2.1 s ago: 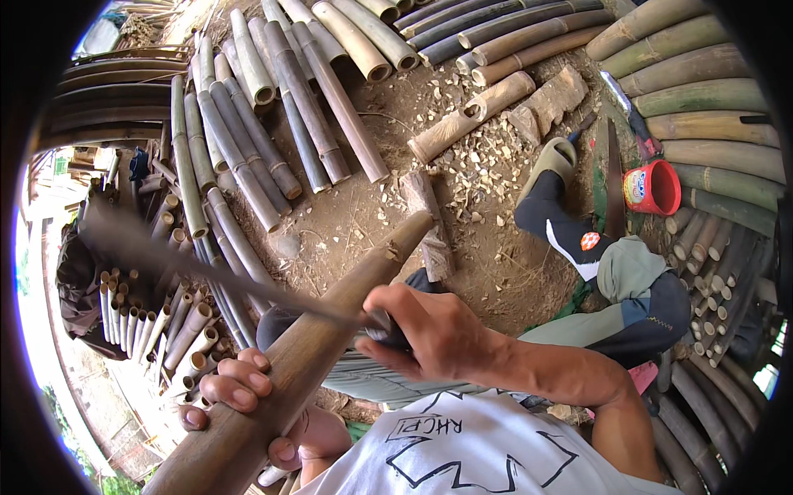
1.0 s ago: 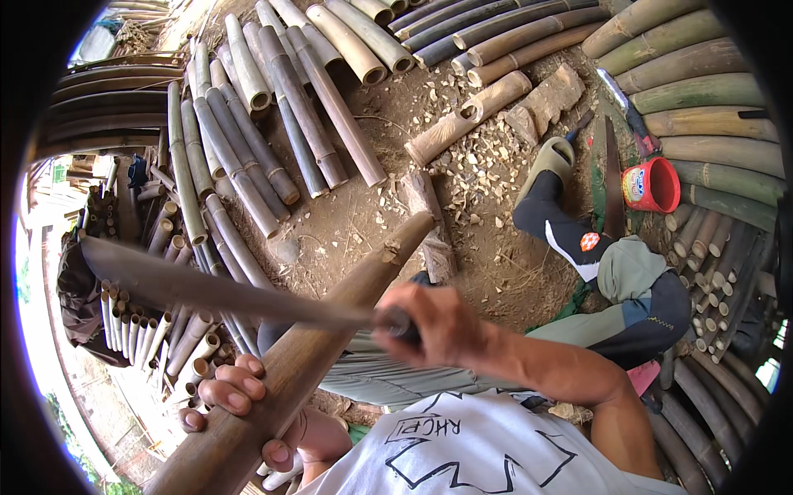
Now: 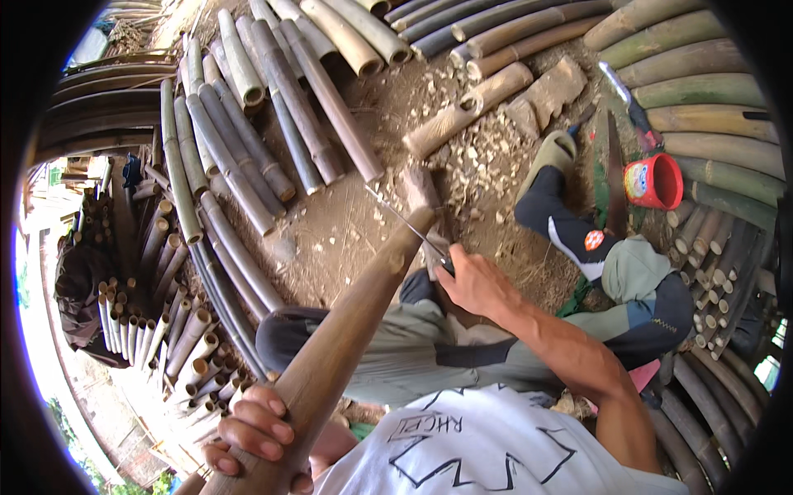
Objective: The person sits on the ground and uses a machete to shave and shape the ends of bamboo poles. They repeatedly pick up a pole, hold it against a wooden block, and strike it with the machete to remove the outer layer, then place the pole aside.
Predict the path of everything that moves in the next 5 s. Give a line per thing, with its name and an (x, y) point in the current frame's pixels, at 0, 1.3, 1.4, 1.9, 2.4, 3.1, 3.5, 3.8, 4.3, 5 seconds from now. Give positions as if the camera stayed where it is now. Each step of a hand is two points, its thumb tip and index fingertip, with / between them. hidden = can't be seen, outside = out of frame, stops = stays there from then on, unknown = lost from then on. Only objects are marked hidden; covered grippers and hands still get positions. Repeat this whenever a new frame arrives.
brown bamboo pole: (336, 343) (328, 340) (329, 340) (324, 346) (333, 341) (350, 323) (351, 316) (348, 316) (347, 312) (289, 193)
machete with a dark handle: (414, 230) (294, 257) (386, 259) (353, 222) (434, 182) (389, 203) (350, 227) (354, 229) (454, 219) (476, 185)
left hand: outside/(233, 468) (292, 484)/(202, 443) (291, 479)/(202, 437) (288, 473)/(207, 433) (309, 478)/(198, 408) (332, 412)/(257, 364) (328, 406)/(255, 364) (325, 399)/(255, 357) (324, 397)/(256, 358) (301, 205)/(297, 172)
right hand: (431, 278)/(448, 266) (383, 318)/(398, 296) (405, 301)/(418, 283) (402, 280)/(421, 266) (466, 261)/(479, 249) (444, 282)/(455, 254) (436, 273)/(449, 253) (427, 283)/(441, 261) (459, 258)/(475, 251) (500, 217)/(510, 207)

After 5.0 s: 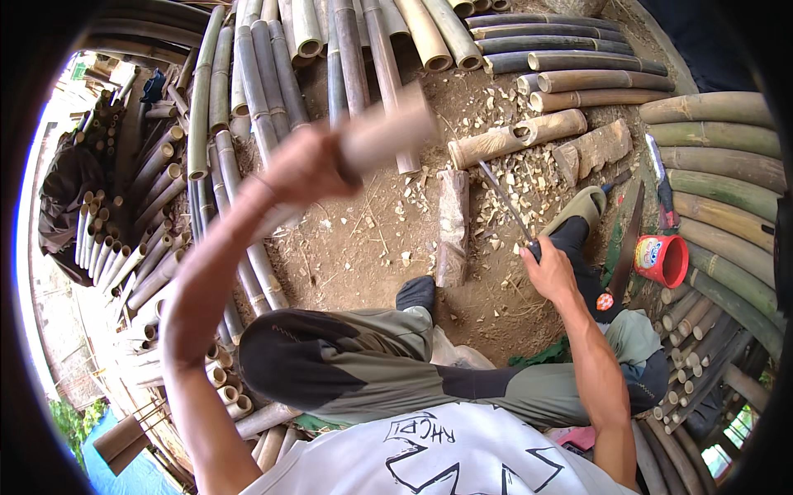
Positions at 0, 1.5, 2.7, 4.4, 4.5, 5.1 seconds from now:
brown bamboo pole: (332, 158) (347, 252) (346, 252) (347, 252) (347, 254) (335, 243)
machete with a dark handle: (511, 210) (457, 237) (443, 228) (450, 228) (445, 221) (465, 239)
left hand: (342, 176)/(347, 140) (385, 263)/(385, 247) (384, 256)/(387, 240) (384, 256)/(386, 240) (384, 257)/(387, 241) (369, 260)/(380, 238)
right hand: (524, 248)/(535, 242) (481, 274)/(491, 259) (473, 264)/(484, 254) (477, 261)/(487, 253) (472, 259)/(483, 250) (494, 275)/(502, 264)

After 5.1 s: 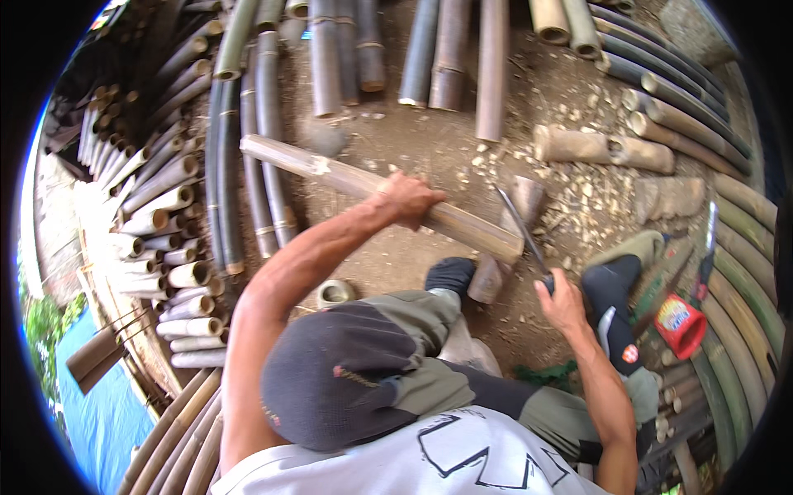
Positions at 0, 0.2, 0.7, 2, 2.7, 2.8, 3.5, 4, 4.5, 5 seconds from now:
brown bamboo pole: (379, 192) (389, 195) (389, 200) (391, 198) (394, 188) (391, 193) (392, 196) (388, 199) (392, 202) (381, 195)
machete with a dark handle: (524, 235) (525, 231) (521, 201) (521, 229) (527, 237) (525, 203) (523, 233) (530, 200) (538, 256) (537, 236)
left hand: (413, 223)/(433, 201) (416, 222)/(427, 201) (415, 219)/(423, 204) (425, 210)/(435, 197) (412, 209)/(429, 193) (410, 210)/(425, 190) (408, 211)/(431, 188) (403, 216)/(415, 194) (411, 206)/(419, 193) (408, 211)/(428, 182)

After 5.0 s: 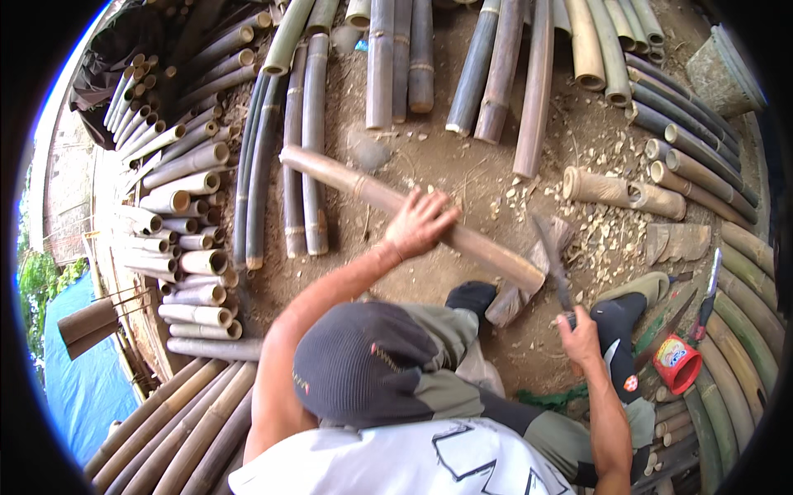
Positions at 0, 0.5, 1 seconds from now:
brown bamboo pole: (411, 214) (511, 173) (532, 298)
machete with a dark handle: (554, 266) (655, 297) (542, 277)
left hand: (434, 232)/(458, 207) (389, 205)/(395, 162) (485, 326)/(509, 351)
right hand: (560, 318)/(568, 314) (623, 336)/(621, 338) (557, 308)/(567, 308)

